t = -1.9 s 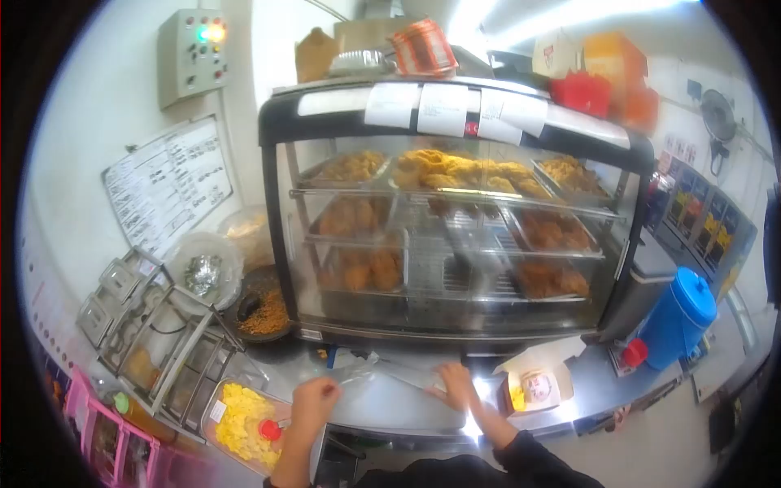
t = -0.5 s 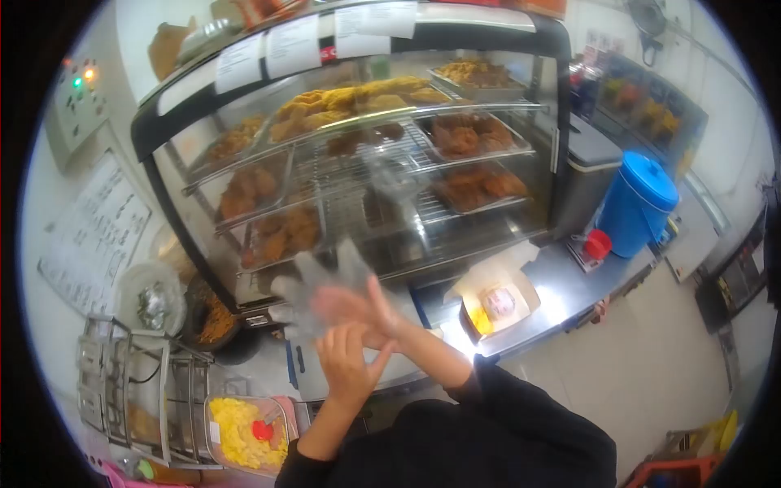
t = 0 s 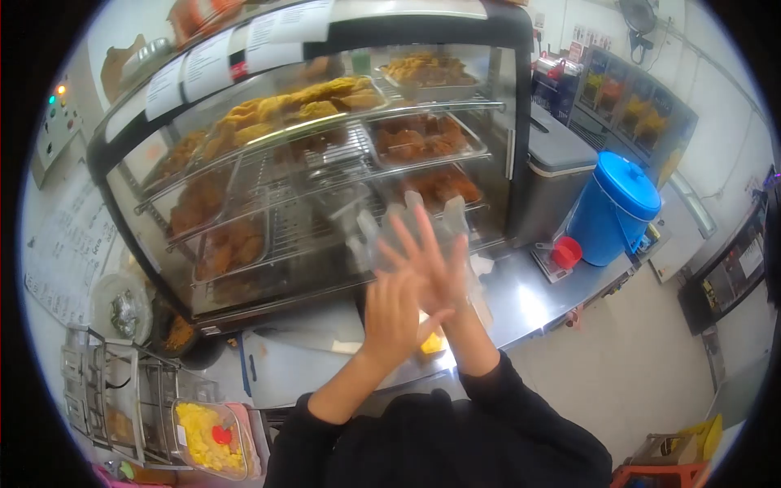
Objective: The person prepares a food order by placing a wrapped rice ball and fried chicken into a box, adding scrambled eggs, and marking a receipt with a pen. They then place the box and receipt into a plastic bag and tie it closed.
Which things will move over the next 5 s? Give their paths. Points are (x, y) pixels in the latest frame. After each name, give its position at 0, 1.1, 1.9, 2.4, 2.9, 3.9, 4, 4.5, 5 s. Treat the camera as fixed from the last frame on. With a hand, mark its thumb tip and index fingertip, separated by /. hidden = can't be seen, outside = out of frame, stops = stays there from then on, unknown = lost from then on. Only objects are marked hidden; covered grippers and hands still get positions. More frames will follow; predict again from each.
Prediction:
paper takeaway box: (437, 332) (437, 332) (440, 311) (438, 311) (443, 318) stops
fried chicken drumstick: hidden (395, 143) (472, 302) (456, 304) (460, 311) stops
clear plastic glove: (421, 250) (435, 138) (485, 302) (461, 297) (331, 373) hidden hidden (240, 370) (240, 370)
white-handled knife: (311, 340) (311, 340) (311, 340) (311, 340) (311, 340) (310, 359) stops
sliding glass cabinet door: (421, 152) (296, 185) (324, 220) (324, 220) (324, 220) (324, 220) (324, 220) (344, 173) (402, 157)
left hand: (432, 295)/(423, 286) (381, 199)/(369, 189) (450, 328)/(455, 313) (437, 329)/(441, 313) (267, 363)/(267, 363) (318, 390)/(307, 375) (316, 390)/(305, 375) (141, 154)/(133, 153) (197, 80)/(176, 91)
right hand: (471, 235)/(415, 208) (402, 147)/(397, 126) (468, 302)/(474, 294) (455, 299)/(464, 281) (327, 386)/(303, 376) (350, 376)/(351, 366) (330, 355)/(328, 335) (417, 187)/(423, 170) (513, 170)/(532, 156)

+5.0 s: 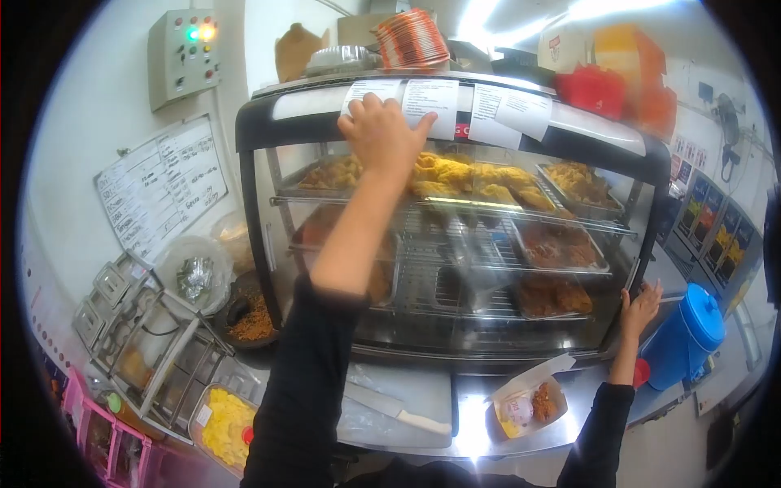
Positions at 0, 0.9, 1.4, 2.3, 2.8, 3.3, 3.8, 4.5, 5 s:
paper takeaway box: (528, 406) (528, 405) (506, 453) hidden hidden hidden hidden hidden hidden
short order receipt: (371, 98) (578, 373) outside hidden outside hidden hidden hidden hidden
left hand: (423, 117)/(393, 114) (502, 420)/(493, 410) outside/(463, 479) unknown
right hand: (628, 292)/(646, 283) (580, 390)/(576, 384) (536, 430)/(536, 416) unknown

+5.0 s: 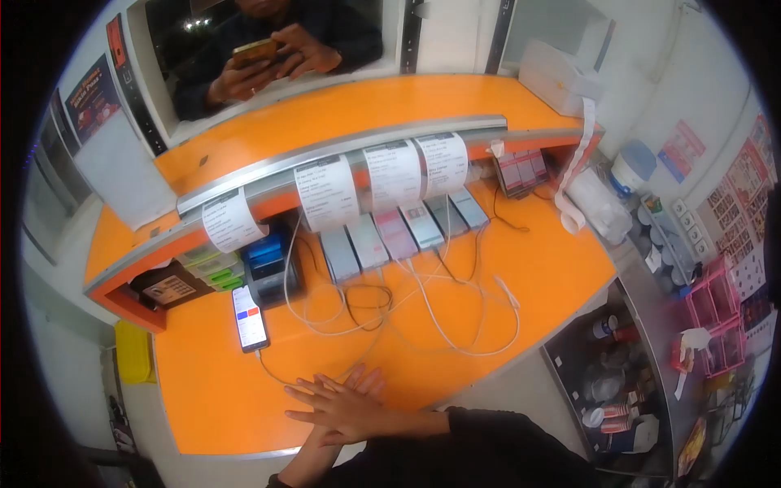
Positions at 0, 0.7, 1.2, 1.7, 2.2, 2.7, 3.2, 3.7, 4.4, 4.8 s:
long order receipt: (393, 173) (393, 173) (394, 180) (395, 181) (397, 185) (300, 288) (283, 143) hidden hidden hidden
left hand: (323, 374)/(367, 361) (216, 419)/(250, 389) (228, 439)/(261, 409) (231, 440)/(266, 411) (237, 443)/(274, 408) (295, 354)/(284, 323) (234, 149)/(235, 150) (323, 239)/(317, 230) (668, 368)/(675, 356) (665, 362)/(669, 350)
right hand: (319, 444)/(288, 411) (372, 296)/(381, 270) (408, 203)/(423, 193) (410, 206)/(423, 195) (415, 212)/(426, 202) (337, 234)/(353, 202) (337, 122)/(345, 120) (520, 410)/(524, 395) (699, 371)/(698, 370) (699, 359)/(700, 358)

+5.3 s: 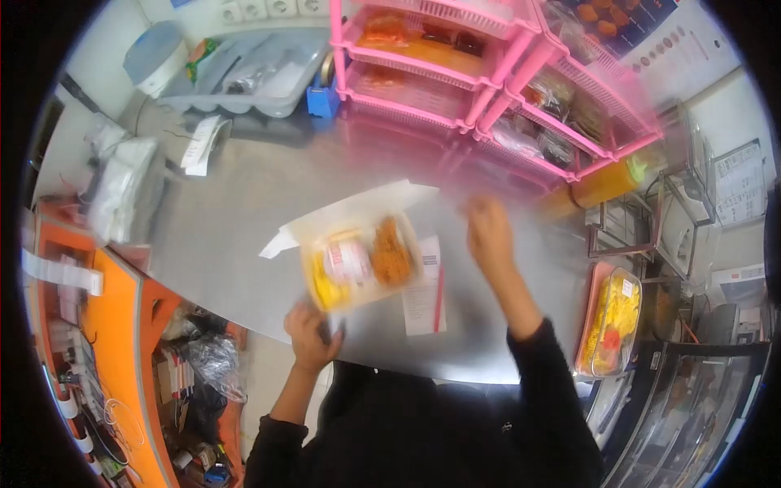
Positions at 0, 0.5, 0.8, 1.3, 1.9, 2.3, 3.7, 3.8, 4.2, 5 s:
short order receipt: (423, 288) (423, 288) (423, 288) (423, 288) (423, 288) (423, 288) (437, 290) stops
red pen: (438, 300) (438, 300) (438, 300) (438, 300) (438, 300) (438, 300) (478, 311) (465, 323) (465, 322) (476, 321)
sauce packet: hidden (440, 36) (439, 35) (394, 247) (360, 288) stops
left hand: (338, 330)/(320, 315) (333, 327)/(314, 313) (332, 323)/(319, 312) (286, 316)/(271, 294) (347, 297)/(340, 283) (343, 300)/(341, 288) (418, 350)/(421, 317) stops
right hand: (469, 216)/(464, 207) (442, 11)/(454, 5) (445, 26)/(454, 21) (399, 229)/(400, 227) (363, 290)/(363, 279) (365, 293)/(366, 284) (454, 299)/(455, 300) (441, 311)/(442, 310) (445, 309)/(445, 306) (457, 307)/(458, 305)

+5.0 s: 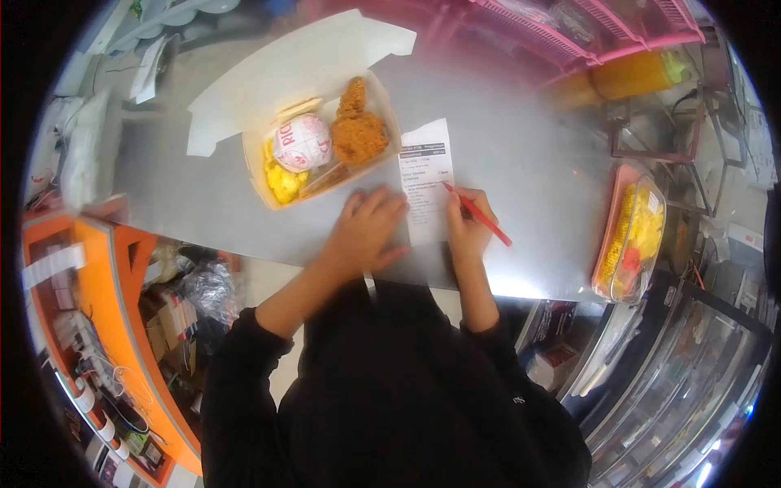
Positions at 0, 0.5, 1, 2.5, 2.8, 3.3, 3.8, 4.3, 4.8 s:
paper takeaway box: (321, 139) (321, 139) (321, 139) (321, 139) (321, 139) (321, 139) (321, 139) (330, 146) (310, 156)
short order receipt: (427, 178) (425, 172) (427, 177) (426, 179) (423, 167) (132, 193) (145, 73) stops
red pen: (477, 213) (455, 218) (466, 221) (472, 240) (415, 255) (150, 196) (166, 64) (178, 94) (178, 94)
left hand: (402, 249)/(404, 206) (404, 249)/(403, 213) (403, 250)/(403, 213) (402, 252)/(406, 224) (382, 231)/(379, 215) (122, 201)/(126, 191) (135, 75)/(139, 77) (201, 94)/(261, 115) (246, 188)/(240, 161)
right hand: (452, 195)/(454, 192) (426, 202)/(427, 196) (438, 206)/(437, 201) (432, 229)/(432, 229) (409, 230)/(409, 196) (135, 182)/(140, 169) (164, 59)/(168, 51) (175, 241)/(169, 234) (362, 179)/(366, 158)

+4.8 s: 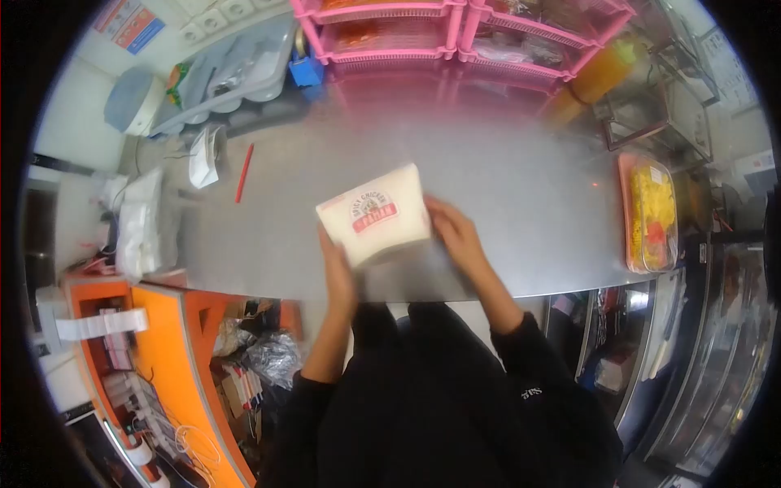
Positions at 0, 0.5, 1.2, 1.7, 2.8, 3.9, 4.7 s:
paper takeaway box: (375, 216) (357, 219) (377, 215) (394, 216) (399, 203) hidden hidden
left hand: (337, 242)/(323, 223) (310, 223)/(318, 208) (330, 218)/(312, 199) (329, 220)/(314, 202) (346, 246)/(343, 218) (188, 345)/(170, 327) (185, 347)/(166, 331)
right hand: (431, 220)/(430, 205) (417, 230)/(416, 216) (401, 197)/(430, 181) (391, 194)/(426, 176) (398, 207)/(409, 180) (160, 98)/(164, 94) (149, 79)/(154, 70)

